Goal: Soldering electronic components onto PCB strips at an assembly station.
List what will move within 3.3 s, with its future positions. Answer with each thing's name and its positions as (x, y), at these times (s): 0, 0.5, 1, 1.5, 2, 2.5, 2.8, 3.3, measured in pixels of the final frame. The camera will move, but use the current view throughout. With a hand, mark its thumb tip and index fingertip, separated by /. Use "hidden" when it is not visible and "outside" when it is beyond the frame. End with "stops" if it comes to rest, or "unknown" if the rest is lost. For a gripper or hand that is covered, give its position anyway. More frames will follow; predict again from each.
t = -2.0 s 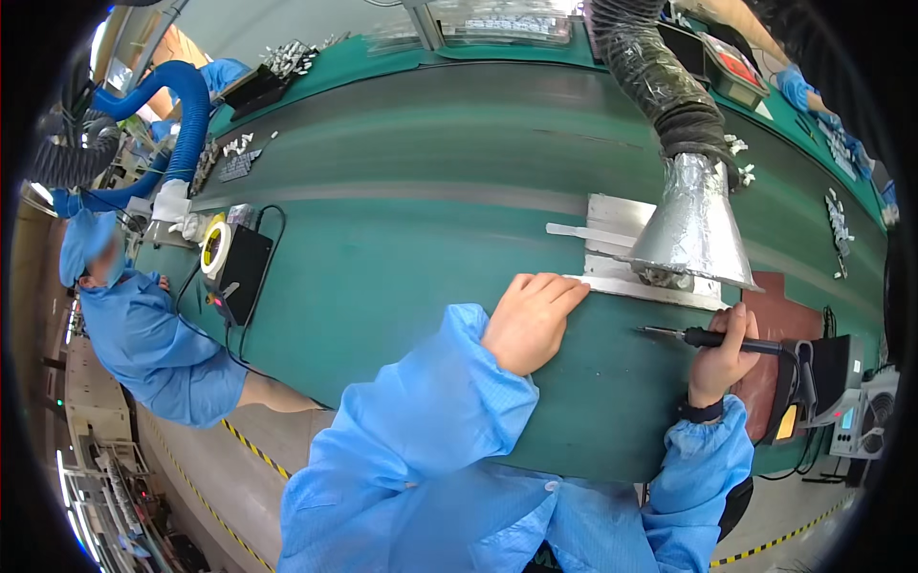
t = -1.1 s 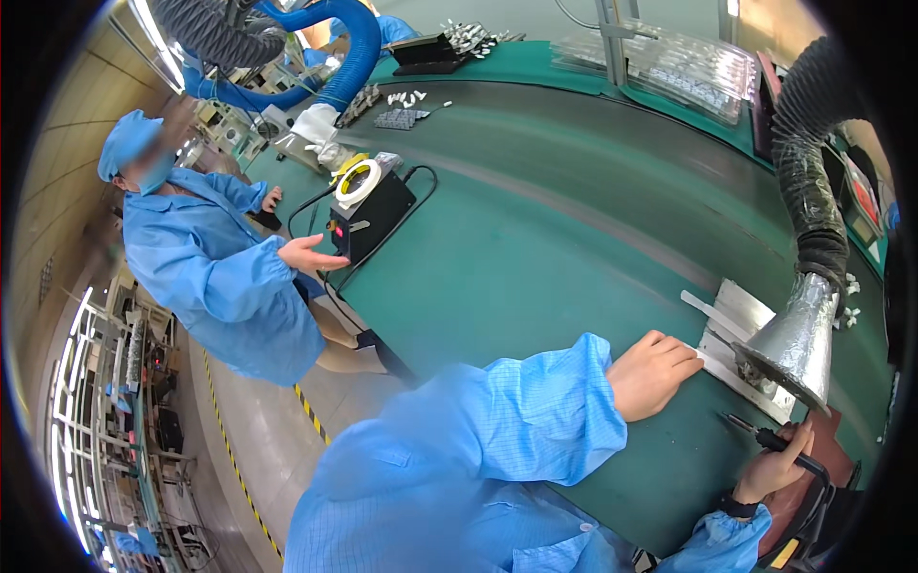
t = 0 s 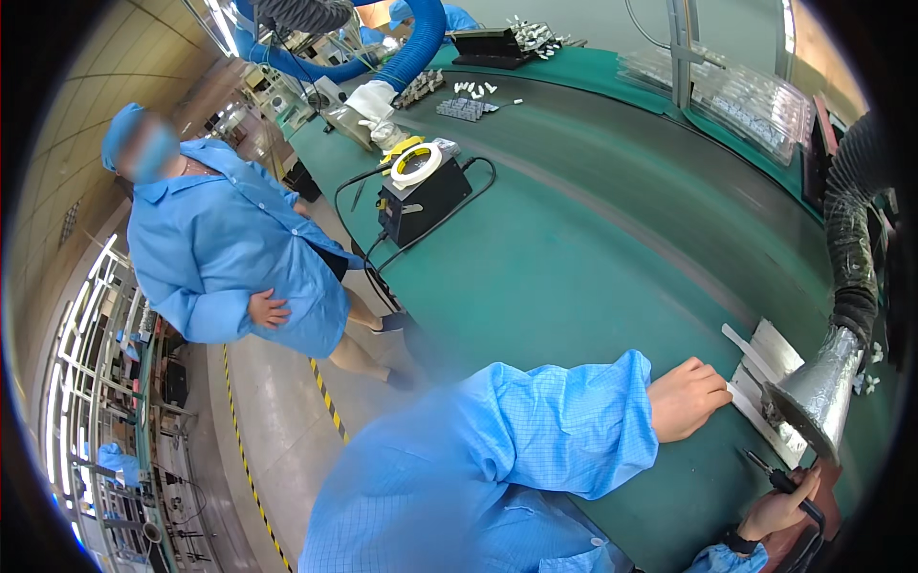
left hand: (704, 408)/(724, 398) (706, 405)/(722, 394) (703, 424)/(729, 394) (699, 432)/(724, 404) (694, 429)/(725, 407) (699, 422)/(726, 401) (698, 420)/(724, 401) unknown
right hand: (814, 476)/(811, 462) (810, 476)/(817, 458) (808, 479)/(807, 465) (810, 477)/(792, 489) (814, 480)/(792, 492) (817, 471)/(793, 486) (812, 467)/(795, 472) (814, 469)/(797, 472)

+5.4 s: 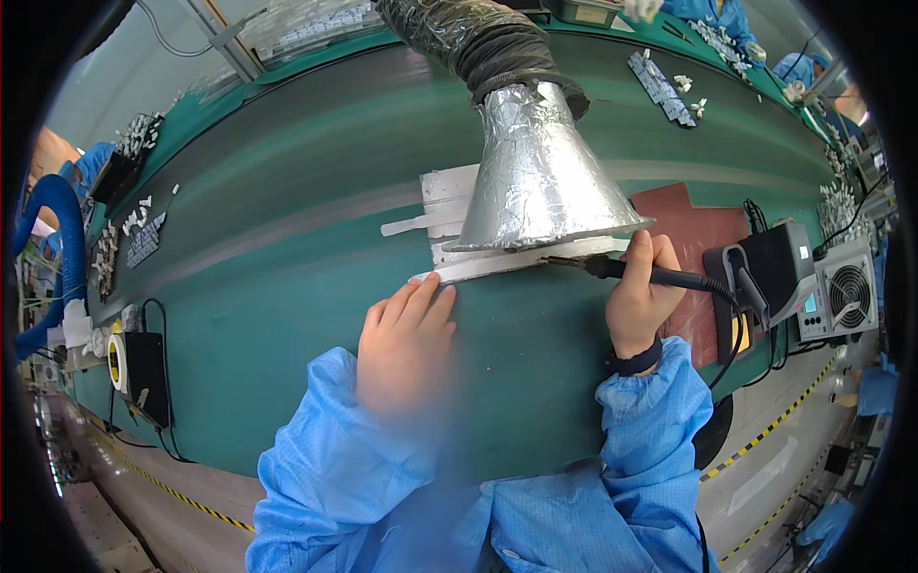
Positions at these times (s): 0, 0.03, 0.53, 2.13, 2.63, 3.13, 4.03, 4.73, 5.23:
black soldering iron: (607, 266) (607, 266) (600, 264) (605, 263) (605, 261) (640, 272) (656, 415) (644, 412) (643, 421)
bunch of long PCB strips with white connectors: (145, 241) (145, 241) (145, 241) (145, 241) (145, 241) (145, 241) (183, 207) (178, 228) (173, 251)
right hand: (642, 232)/(629, 267) (643, 232)/(630, 267) (634, 234)/(616, 246) (641, 231)/(628, 263) (638, 231)/(622, 253) (676, 245)/(660, 249) (632, 463)/(647, 433) (626, 453)/(641, 432) (628, 467)/(638, 440)

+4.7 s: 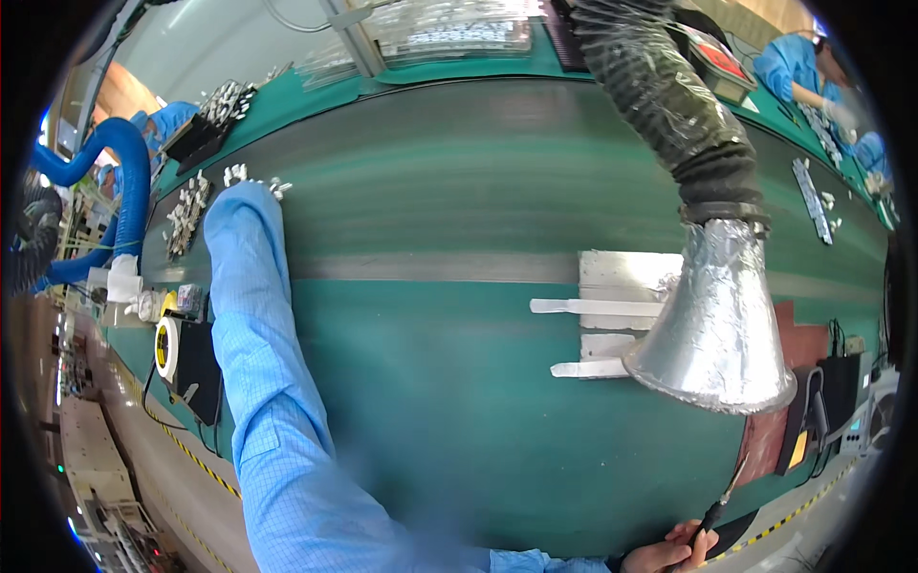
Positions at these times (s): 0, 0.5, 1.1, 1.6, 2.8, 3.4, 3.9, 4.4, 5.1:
black soldering iron: (713, 514) (707, 521) (759, 481) (776, 467) (768, 438) (678, 493) (675, 491) (687, 490) (719, 454)
bunch of long PCB strips with white connectors: (267, 223) (261, 253) (650, 488) (642, 498) (628, 500) stops
single long PCB strip with wires: hidden hidden (647, 442) (634, 452) (629, 408) (639, 414) stops
left hand: (277, 191)/(269, 190) (261, 252)/(258, 226) (588, 505)/(641, 480) (590, 493)/(596, 463) (605, 451)/(613, 419) (608, 456)/(622, 425) unknown
right hand: (689, 548)/(704, 530) (683, 557)/(698, 536) (767, 515)/(766, 493) (836, 440)/(806, 466) (819, 444)/(786, 454) (717, 509)/(702, 505) (717, 509)/(701, 504) (737, 505)/(715, 498) (765, 451)/(740, 456)

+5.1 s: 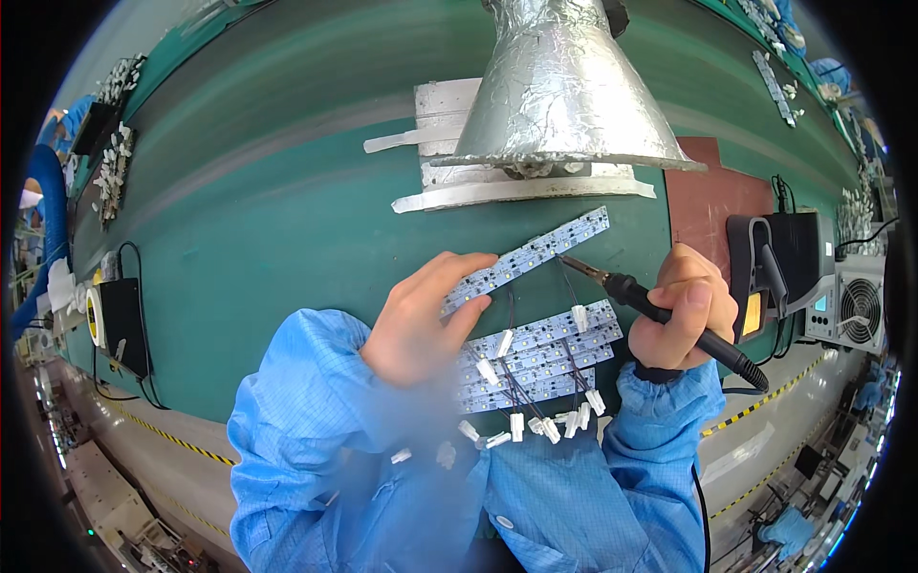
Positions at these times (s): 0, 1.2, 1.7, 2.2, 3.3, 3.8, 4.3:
black soldering iron: (627, 289) (674, 258) (669, 254) (671, 256) (720, 381) (679, 380) (718, 368)
single long PCB strip with wires: (528, 256) (530, 253) (527, 253) (531, 255) (505, 249) stops
left hand: (482, 302)/(489, 260) (480, 302)/(485, 262) (474, 302)/(478, 265) (477, 303)/(481, 266) (703, 110)/(698, 82) (656, 54)/(650, 42) (816, 206)/(810, 188)
right hand: (694, 284)/(662, 297) (740, 236)/(705, 262) (730, 229)/(698, 255) (731, 234)/(701, 259) (689, 409)/(705, 389) (649, 386)/(672, 390) (684, 397)/(697, 379)

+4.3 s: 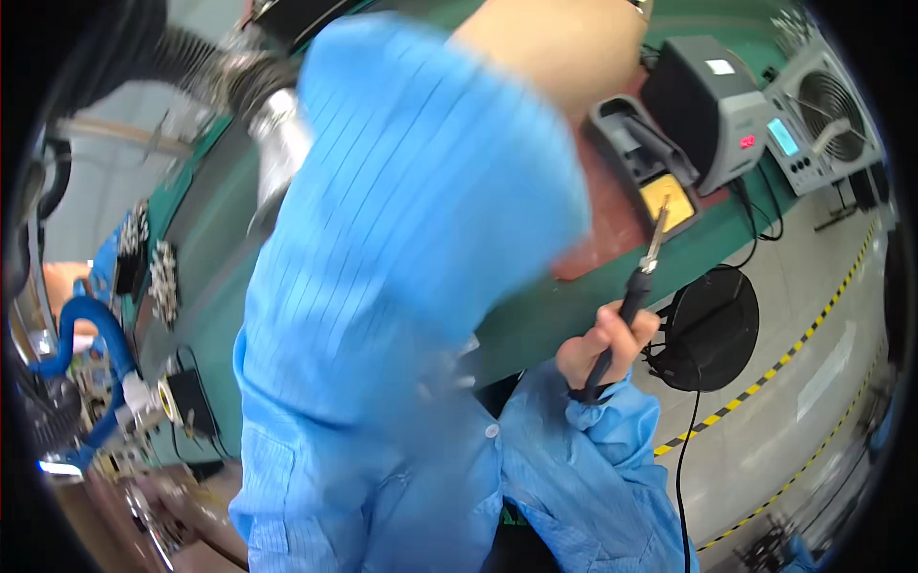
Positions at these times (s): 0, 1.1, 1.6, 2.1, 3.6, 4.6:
black soldering iron: (637, 289) (639, 284) (629, 303) (625, 301) (625, 292) (662, 285)
short white PCB with wire: hidden (298, 340) (414, 131) (516, 16) outside (274, 310)
short white PCB with wire: hidden (479, 24) outside (541, 30) outside (323, 288)
short PCB with dark components and wire: hidden hidden hidden (589, 18) (630, 4) (318, 340)
left hand: (607, 40)/(610, 30) (296, 352)/(301, 332) (536, 23)/(516, 2) (526, 27)/(507, 24) outside (283, 314)/(281, 300)
right hand: (598, 336)/(611, 311) (616, 323)/(623, 301) (594, 335)/(606, 317) (586, 331)/(597, 317) (591, 320)/(599, 306) (640, 318)/(640, 296)

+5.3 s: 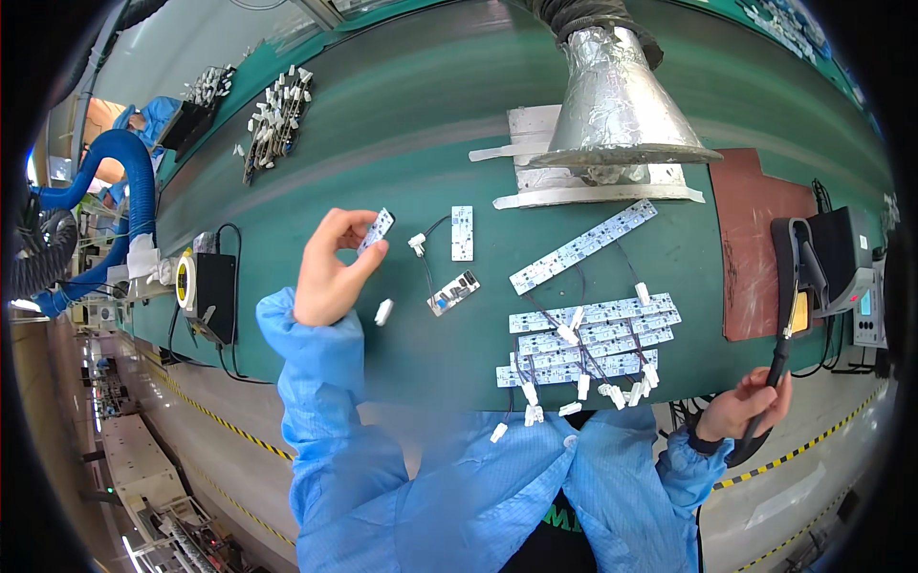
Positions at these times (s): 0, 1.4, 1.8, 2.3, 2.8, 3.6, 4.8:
black soldering iron: (777, 365) (598, 244) (598, 244) (597, 243) (598, 244) (647, 247) (596, 216)
short white PCB with wire: (376, 231) (536, 233) (536, 233) (536, 233) (529, 234) (517, 237) (517, 237)
short white PCB with wire: (462, 233) (462, 233) (462, 233) (462, 233) (462, 233) (461, 240) (489, 231)
left hand: (388, 246)/(381, 221) (528, 255)/(530, 225) stops
right hand: (773, 392)/(777, 369) (640, 236)/(629, 255) (637, 236)/(628, 252) (631, 235)/(628, 250) (631, 237)/(628, 251) (711, 234)/(681, 251) (637, 213)/(637, 219)

